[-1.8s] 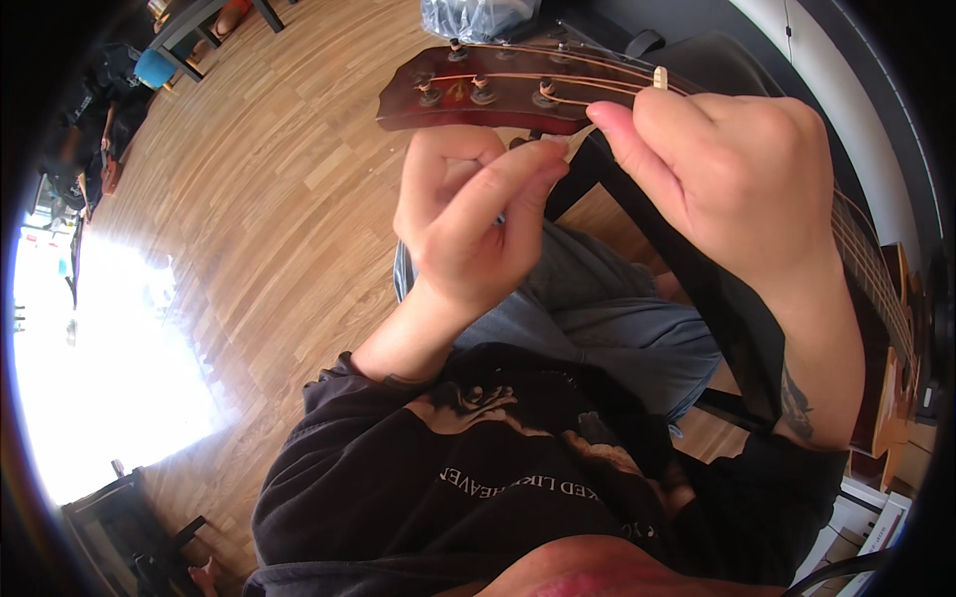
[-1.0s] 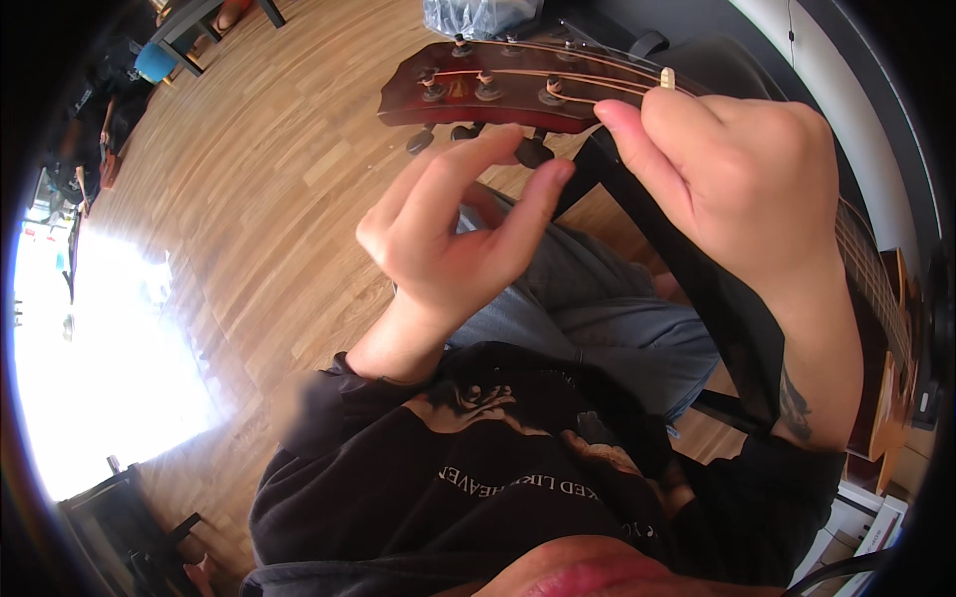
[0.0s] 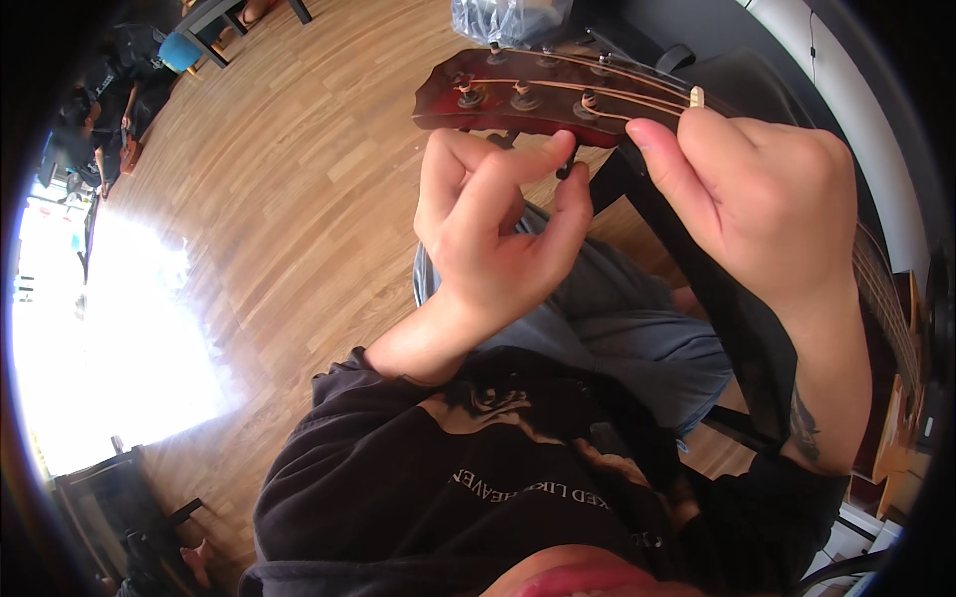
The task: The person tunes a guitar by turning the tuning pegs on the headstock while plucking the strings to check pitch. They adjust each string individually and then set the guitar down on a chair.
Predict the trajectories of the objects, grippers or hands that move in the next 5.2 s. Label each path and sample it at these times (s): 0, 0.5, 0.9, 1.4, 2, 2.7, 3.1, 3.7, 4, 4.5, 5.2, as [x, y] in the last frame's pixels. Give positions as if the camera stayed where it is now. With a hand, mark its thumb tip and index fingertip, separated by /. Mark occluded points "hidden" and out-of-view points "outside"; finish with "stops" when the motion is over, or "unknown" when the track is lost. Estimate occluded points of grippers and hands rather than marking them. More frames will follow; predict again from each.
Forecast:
black guitar tuning peg: [566, 166] [563, 163] [563, 162] [563, 162] [567, 179] [547, 170] [557, 165] stops
left hand: [566, 171]/[563, 149] [566, 166]/[577, 112] [578, 173]/[612, 119] [576, 187]/[541, 163] [577, 193]/[543, 178] [560, 174]/[534, 172] [553, 161]/[527, 150] [568, 194]/[584, 182] [560, 162]/[545, 149] [566, 170]/[549, 157] [563, 170]/[554, 156]
right hand: [647, 131]/[718, 169] [707, 121]/[775, 183] [710, 117]/[779, 180] [705, 124]/[775, 187] [711, 135]/[782, 201] [700, 129]/[764, 189] [701, 124]/[760, 180] stops

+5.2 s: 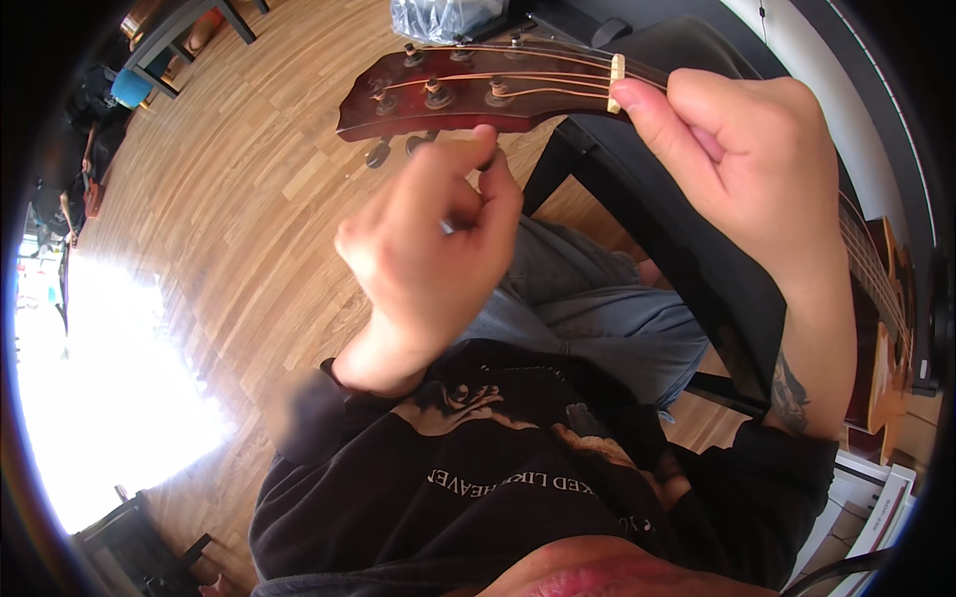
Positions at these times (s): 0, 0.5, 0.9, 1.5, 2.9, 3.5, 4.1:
left hand: [496, 159]/[484, 147] [503, 154]/[469, 152] [494, 161]/[454, 155] [495, 168]/[468, 159] [406, 177]/[445, 135] [317, 159]/[422, 110] [297, 148]/[398, 142]

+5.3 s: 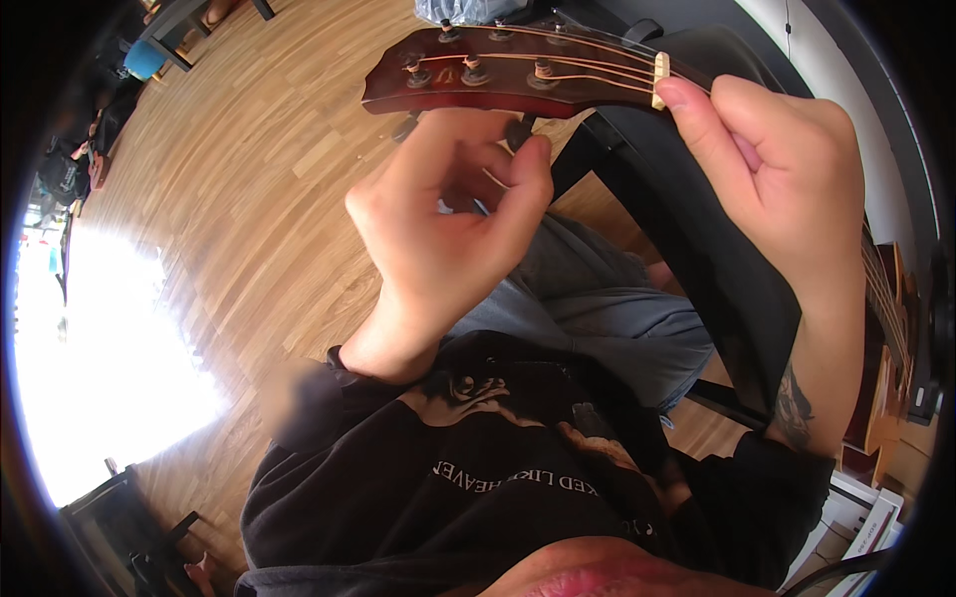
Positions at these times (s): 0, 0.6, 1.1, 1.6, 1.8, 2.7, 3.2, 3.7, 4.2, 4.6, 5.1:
left hand: [531, 145]/[514, 133] [533, 141]/[516, 126] [529, 140]/[503, 160] [542, 145]/[507, 135] [541, 135]/[509, 137] [531, 147]/[532, 122] [533, 156]/[536, 128] [530, 148]/[509, 145] [528, 137]/[528, 150] [531, 175]/[547, 181] [525, 153]/[491, 120]

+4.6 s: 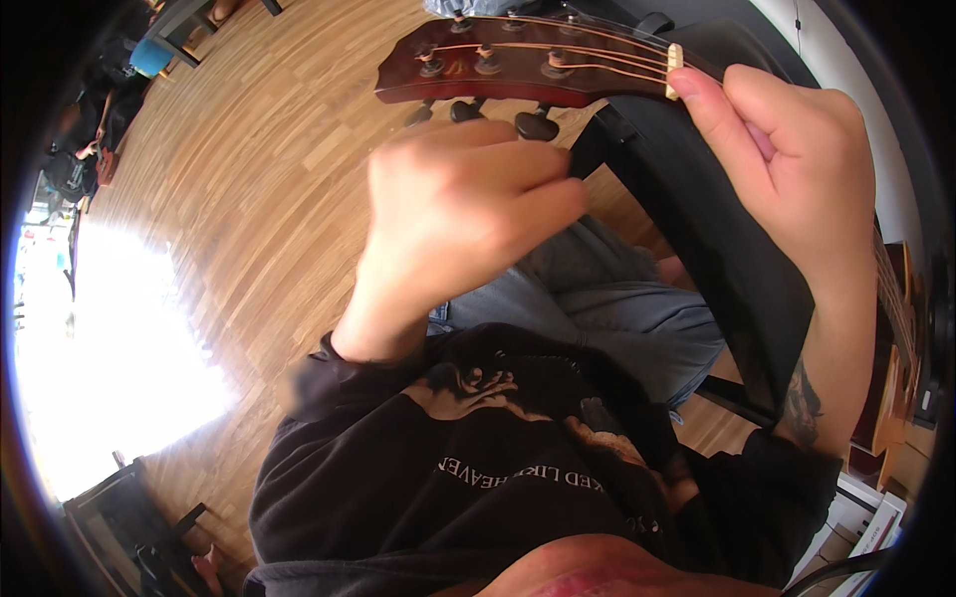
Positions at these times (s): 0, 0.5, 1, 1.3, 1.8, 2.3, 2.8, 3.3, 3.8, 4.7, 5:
left hand: [544, 166]/[560, 171] [538, 144]/[504, 110] [548, 138]/[555, 79] [557, 138]/[585, 66] [527, 128]/[504, 122] [545, 126]/[542, 113] [538, 142]/[547, 139] [537, 134]/[526, 119] [539, 132]/[536, 115] [545, 136]/[521, 136] [524, 137]/[534, 109]
right hand: [684, 81]/[751, 137] [675, 81]/[751, 139] [677, 78]/[748, 135] [693, 90]/[749, 132] [698, 85]/[741, 120] [700, 91]/[742, 126] [710, 96]/[755, 131] [697, 88]/[747, 125] [699, 94]/[748, 129] [696, 88]/[753, 131] [694, 85]/[751, 129]

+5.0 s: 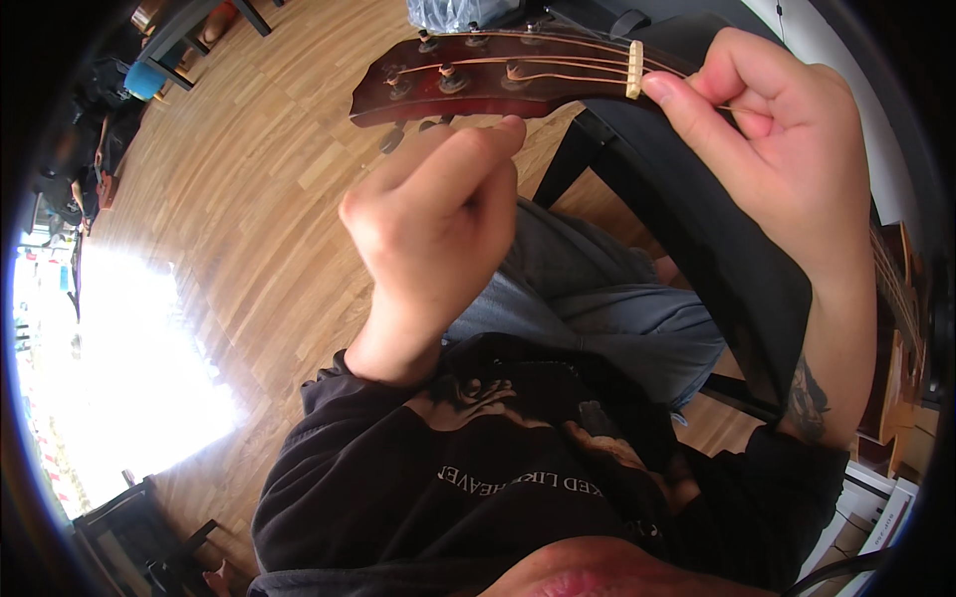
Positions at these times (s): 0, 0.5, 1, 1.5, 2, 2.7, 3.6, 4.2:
left hand: [500, 148]/[506, 120] [515, 161]/[536, 162] [515, 141]/[499, 152] [506, 139]/[493, 134] [466, 141]/[551, 118] [469, 132]/[515, 154] [469, 119]/[496, 161] [468, 114]/[496, 168]

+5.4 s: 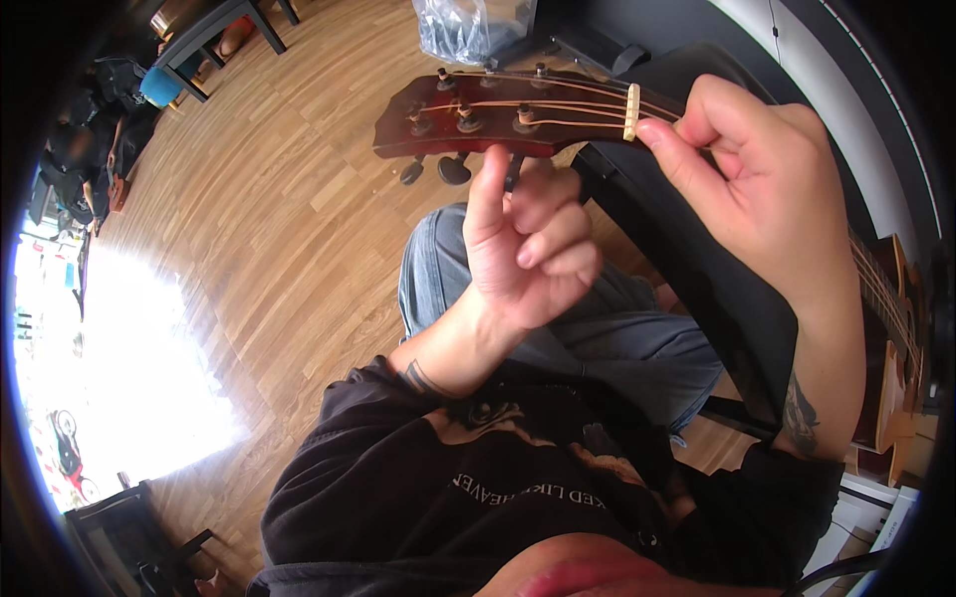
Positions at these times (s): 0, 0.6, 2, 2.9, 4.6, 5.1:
left hand: [480, 152]/[509, 195] [488, 144]/[506, 201] [483, 145]/[506, 202] [472, 162]/[515, 202] [483, 151]/[507, 207] [498, 173]/[512, 198]
right hand: [652, 127]/[706, 158] [670, 141]/[708, 161] [704, 172]/[700, 156] [695, 167]/[692, 144] [715, 155]/[764, 169] [731, 144]/[765, 175]

